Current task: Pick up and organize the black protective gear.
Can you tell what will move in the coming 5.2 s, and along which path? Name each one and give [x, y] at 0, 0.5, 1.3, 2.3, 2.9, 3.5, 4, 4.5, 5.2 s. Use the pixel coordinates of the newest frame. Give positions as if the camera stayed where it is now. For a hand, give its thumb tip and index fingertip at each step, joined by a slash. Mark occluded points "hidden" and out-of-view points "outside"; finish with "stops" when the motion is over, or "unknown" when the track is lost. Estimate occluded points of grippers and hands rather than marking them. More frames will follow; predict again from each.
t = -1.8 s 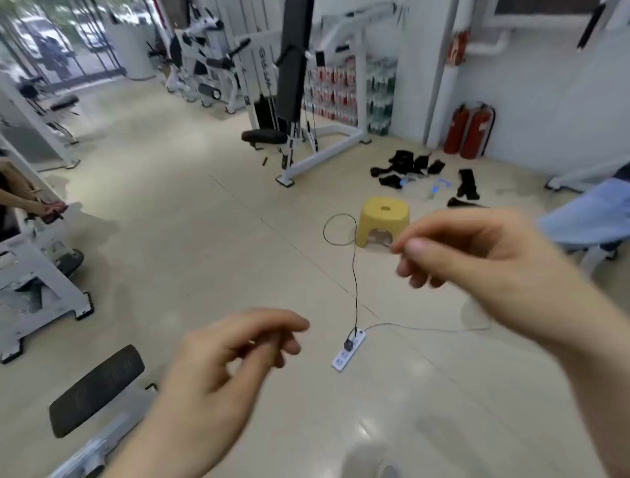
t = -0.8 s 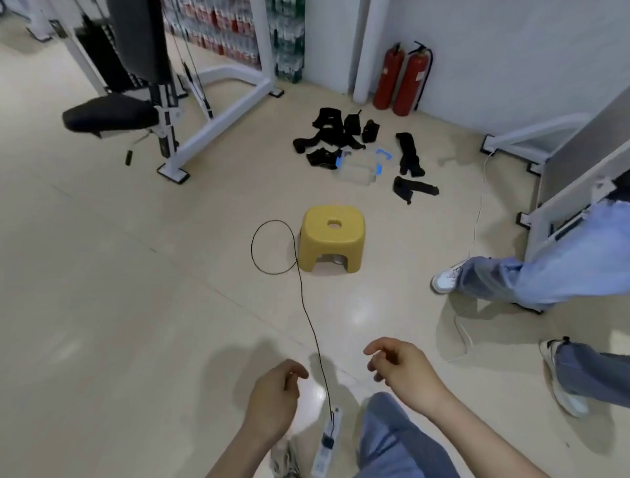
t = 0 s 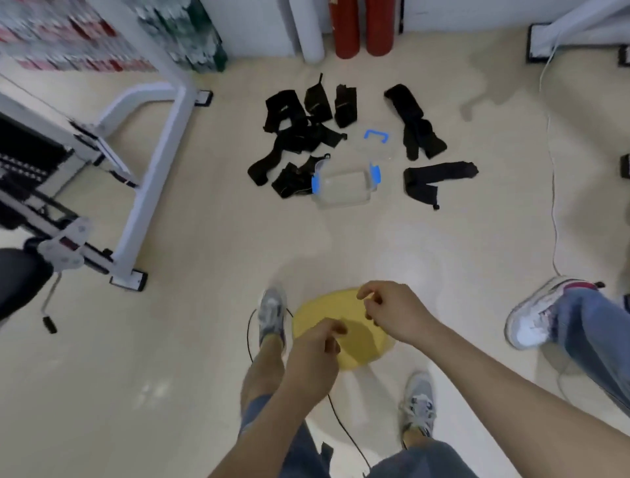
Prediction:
black wrap with grey trim and stripes: [293, 180] [293, 180] [293, 180] [288, 93] [281, 109] [305, 121] [318, 149] [363, 187] [348, 155]
black wrist wrap with white logo: hidden [309, 167] [309, 167] hidden hidden [277, 104] [290, 128] hidden hidden
left hand: [327, 337]/[347, 334] [310, 175]/[320, 174] [324, 144]/[329, 143] [285, 88]/[282, 83] [258, 100]/[266, 99] [302, 111]/[306, 114] [306, 135]/[306, 138] [358, 182]/[368, 172] [328, 167]/[334, 162]
right hand: [369, 301]/[355, 301] [371, 167]/[361, 166] [387, 131]/[385, 125] [316, 107]/[318, 120] [300, 96]/[304, 88] [288, 133]/[283, 129] [340, 127]/[344, 115] [371, 166]/[368, 174] [398, 119]/[394, 126]

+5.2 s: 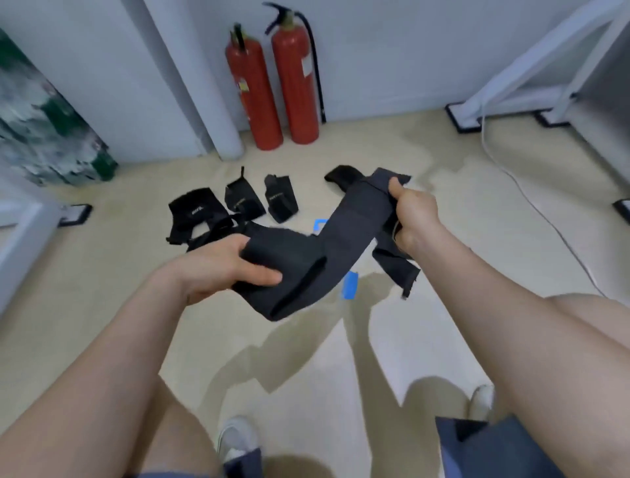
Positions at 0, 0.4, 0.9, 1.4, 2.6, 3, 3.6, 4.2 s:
black wrap with grey trim and stripes: [315, 256] [294, 247] [203, 393] [229, 248] [242, 388] [249, 373] [246, 349] [252, 309]
black wrist wrap with white logo: hidden hidden outside [260, 389] [106, 213] [140, 256] [236, 333] [144, 257]
left hand: [280, 290]/[290, 277] [331, 267]/[272, 155] [218, 256]/[237, 243] [198, 230]/[205, 216] outside outside [226, 324]/[229, 311] [103, 220]/[118, 217]
right hand: [387, 181]/[382, 194] [286, 172]/[302, 188] [323, 169]/[332, 172] [341, 122]/[352, 137] [229, 330]/[228, 326] [253, 334]/[261, 336] [251, 307]/[233, 318] [247, 269]/[240, 253]

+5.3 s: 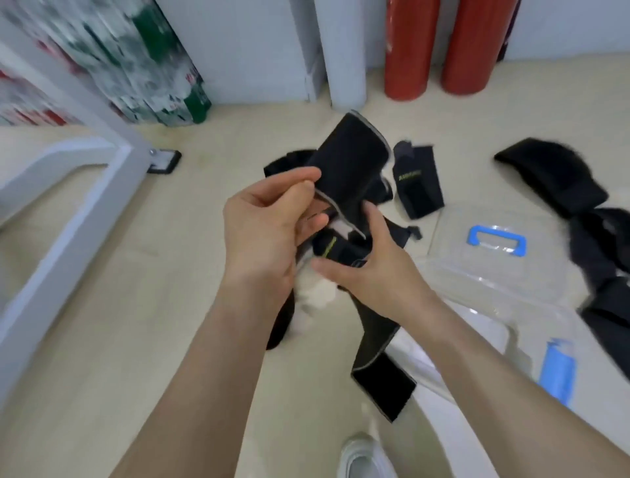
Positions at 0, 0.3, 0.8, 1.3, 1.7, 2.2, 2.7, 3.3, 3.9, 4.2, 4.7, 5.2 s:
right hand: [319, 249]/[359, 199] [439, 310]/[493, 135] unknown

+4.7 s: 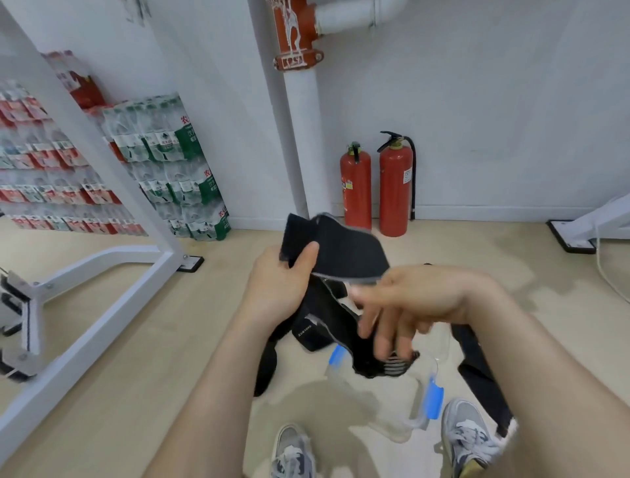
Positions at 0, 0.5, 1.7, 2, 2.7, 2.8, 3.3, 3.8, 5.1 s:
black wrap with grey trim and stripes: [335, 281] [333, 310] [358, 316] [354, 311] [364, 335] [346, 328] [330, 322] [290, 312] [336, 311]
left hand: [318, 241]/[320, 255] [322, 299]/[333, 279] [321, 253]/[333, 308] [318, 249]/[318, 253] [361, 279]/[366, 280] [348, 272]/[351, 291] [275, 243]/[270, 196] [272, 240]/[244, 193] [295, 251]/[291, 223]
right hand: [347, 285]/[364, 328] [335, 261]/[328, 250] [347, 238]/[337, 245] [346, 235]/[336, 238] [332, 256]/[329, 237] [330, 260]/[329, 238] [366, 240]/[362, 239] [337, 264]/[328, 260] [340, 240]/[335, 238]

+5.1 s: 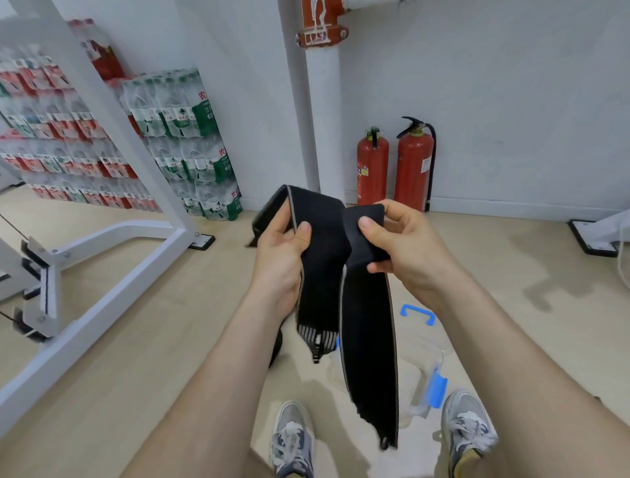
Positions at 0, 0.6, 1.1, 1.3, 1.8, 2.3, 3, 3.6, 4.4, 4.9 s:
black wrap with grey trim and stripes: [349, 291] [354, 274] [358, 287] [352, 286] [347, 296] [350, 307] [354, 319] [362, 279] [345, 320] [350, 287]
left hand: [312, 228]/[309, 200] [340, 236]/[344, 205] [337, 241]/[331, 210] [337, 239]/[338, 213] [325, 218]/[333, 230] [317, 222]/[311, 183] [347, 222]/[355, 230] [310, 267]/[304, 290] [327, 240]/[334, 233] [328, 237]/[331, 230]
right hand: [359, 219]/[354, 217] [370, 203]/[370, 202] [358, 204]/[372, 208] [362, 210]/[355, 221] [348, 220]/[356, 242] [332, 270]/[343, 244] [343, 244]/[319, 253] [389, 216]/[378, 216] [349, 259]/[339, 247] [348, 259]/[336, 243]

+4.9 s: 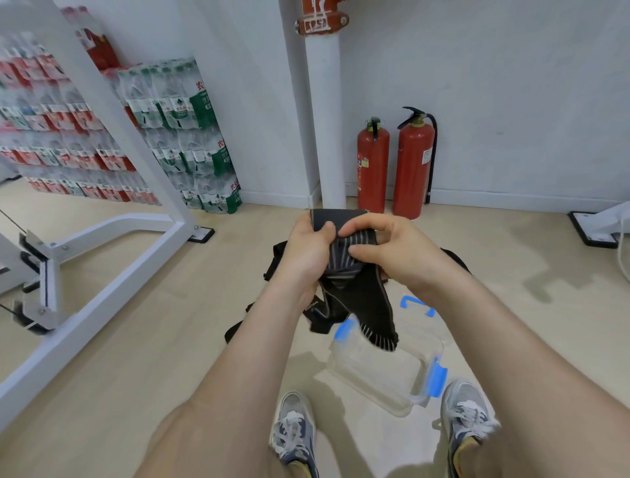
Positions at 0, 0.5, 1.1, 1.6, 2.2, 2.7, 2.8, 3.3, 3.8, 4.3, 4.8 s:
black wrap with grey trim and stripes: [352, 276] [346, 270] [361, 247] [363, 234] [348, 228] [345, 230] [347, 227] [344, 234] [335, 246] [347, 223] [346, 232]
left hand: [329, 226]/[333, 219] [334, 238]/[338, 223] [326, 251]/[321, 228] [326, 286]/[348, 233] [329, 234]/[327, 234] [323, 244]/[321, 200] [322, 261]/[334, 215] [322, 260]/[323, 248] [323, 284]/[323, 263] [331, 247]/[315, 242] [333, 248]/[325, 240]
right hand: [350, 247]/[338, 231] [345, 249]/[331, 236] [385, 206]/[390, 194] [352, 235]/[386, 189] [344, 262]/[352, 196] [344, 245]/[360, 203] [346, 245]/[351, 204] [339, 243]/[357, 196] [327, 261]/[344, 205] [325, 237]/[367, 172] [332, 254]/[354, 193]

